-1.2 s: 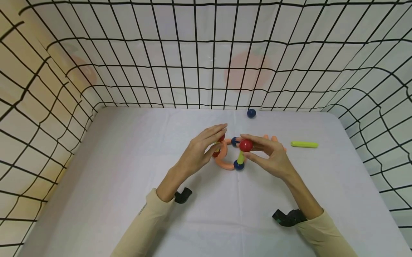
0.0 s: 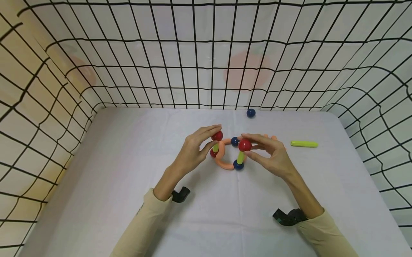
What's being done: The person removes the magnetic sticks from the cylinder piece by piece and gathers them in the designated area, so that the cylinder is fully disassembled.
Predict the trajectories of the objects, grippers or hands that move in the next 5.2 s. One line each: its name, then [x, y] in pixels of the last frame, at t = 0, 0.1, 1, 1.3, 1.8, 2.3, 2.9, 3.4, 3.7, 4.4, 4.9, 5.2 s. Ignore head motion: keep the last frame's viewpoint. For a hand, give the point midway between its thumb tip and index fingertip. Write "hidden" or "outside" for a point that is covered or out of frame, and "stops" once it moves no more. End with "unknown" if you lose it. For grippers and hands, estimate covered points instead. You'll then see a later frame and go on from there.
curved orange magnetic stick: [221, 150] [221, 150] [221, 150] [221, 150] [221, 150] [223, 150] [224, 151] [222, 157] [226, 157] [267, 137] [259, 144] [259, 143]
right hand: [248, 145] [248, 144] [246, 140] [246, 140] [237, 156] [226, 153] [225, 152] [223, 157] [227, 159] [270, 137] [262, 144] [263, 146]

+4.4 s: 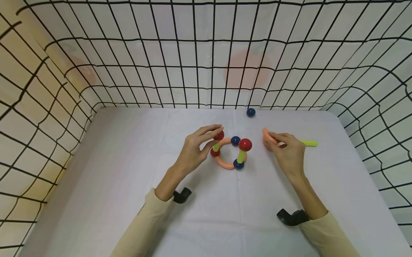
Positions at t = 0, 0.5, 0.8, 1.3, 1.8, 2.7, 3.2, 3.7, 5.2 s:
curved orange magnetic stick: [268, 136] [260, 143] stops
red magnetic ball: [219, 134] [219, 134] [219, 134] [219, 134] [219, 134] [218, 135] [219, 135] [220, 135] [248, 117]
right hand: [270, 136] [263, 143] [264, 145] [264, 144] [253, 125] [221, 137] [220, 137] [220, 136] [248, 117]

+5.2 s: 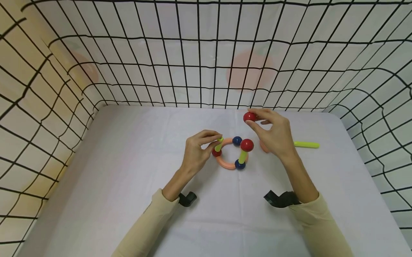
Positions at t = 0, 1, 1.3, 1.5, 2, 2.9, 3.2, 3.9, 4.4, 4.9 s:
red magnetic ball: [250, 117] [245, 119] [245, 115] [242, 112] [241, 112] [244, 114] stops
right hand: [250, 117] [247, 118] [248, 114] [247, 112] [244, 110] [248, 115] [247, 116] [251, 129] [251, 147] [253, 147]

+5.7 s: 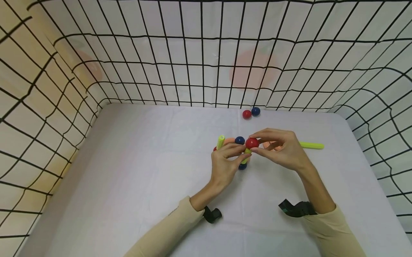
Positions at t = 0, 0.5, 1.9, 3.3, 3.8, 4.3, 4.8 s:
red magnetic ball: [252, 143] [266, 131] [266, 111] stops
straight lime-green magnetic stick: [247, 156] [247, 156] [234, 161] [233, 162] [233, 162] [239, 164] [243, 166]
left hand: [252, 150] [251, 151] [238, 158] [238, 158] [238, 159] [238, 163] [233, 168]
right hand: [256, 145] [269, 131] [268, 111] [250, 126] [239, 160] [244, 164] [249, 167]

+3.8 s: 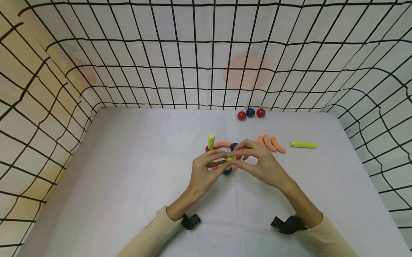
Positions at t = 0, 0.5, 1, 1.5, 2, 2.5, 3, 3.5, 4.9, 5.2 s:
straight lime-green magnetic stick: [229, 163] [235, 164] [239, 167] [240, 168] [241, 168] [261, 153] [297, 142] [304, 150] stops
left hand: [234, 160] [234, 164] [230, 169] [230, 169] [232, 170] [232, 170] [231, 170] [231, 171] [231, 170] [222, 168]
right hand: [234, 161] [240, 164] [245, 168] [246, 170] [244, 170] [267, 155] [306, 144] [312, 149] [304, 147] [285, 150]

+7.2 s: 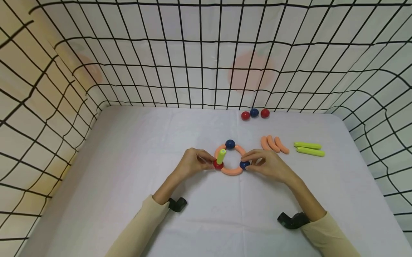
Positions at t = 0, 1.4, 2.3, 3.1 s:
straight lime-green magnetic stick: [221, 156] [232, 163] [237, 165] [287, 144]
left hand: [218, 163] [225, 166] stops
right hand: [246, 165] [233, 164] [239, 166] [289, 144]

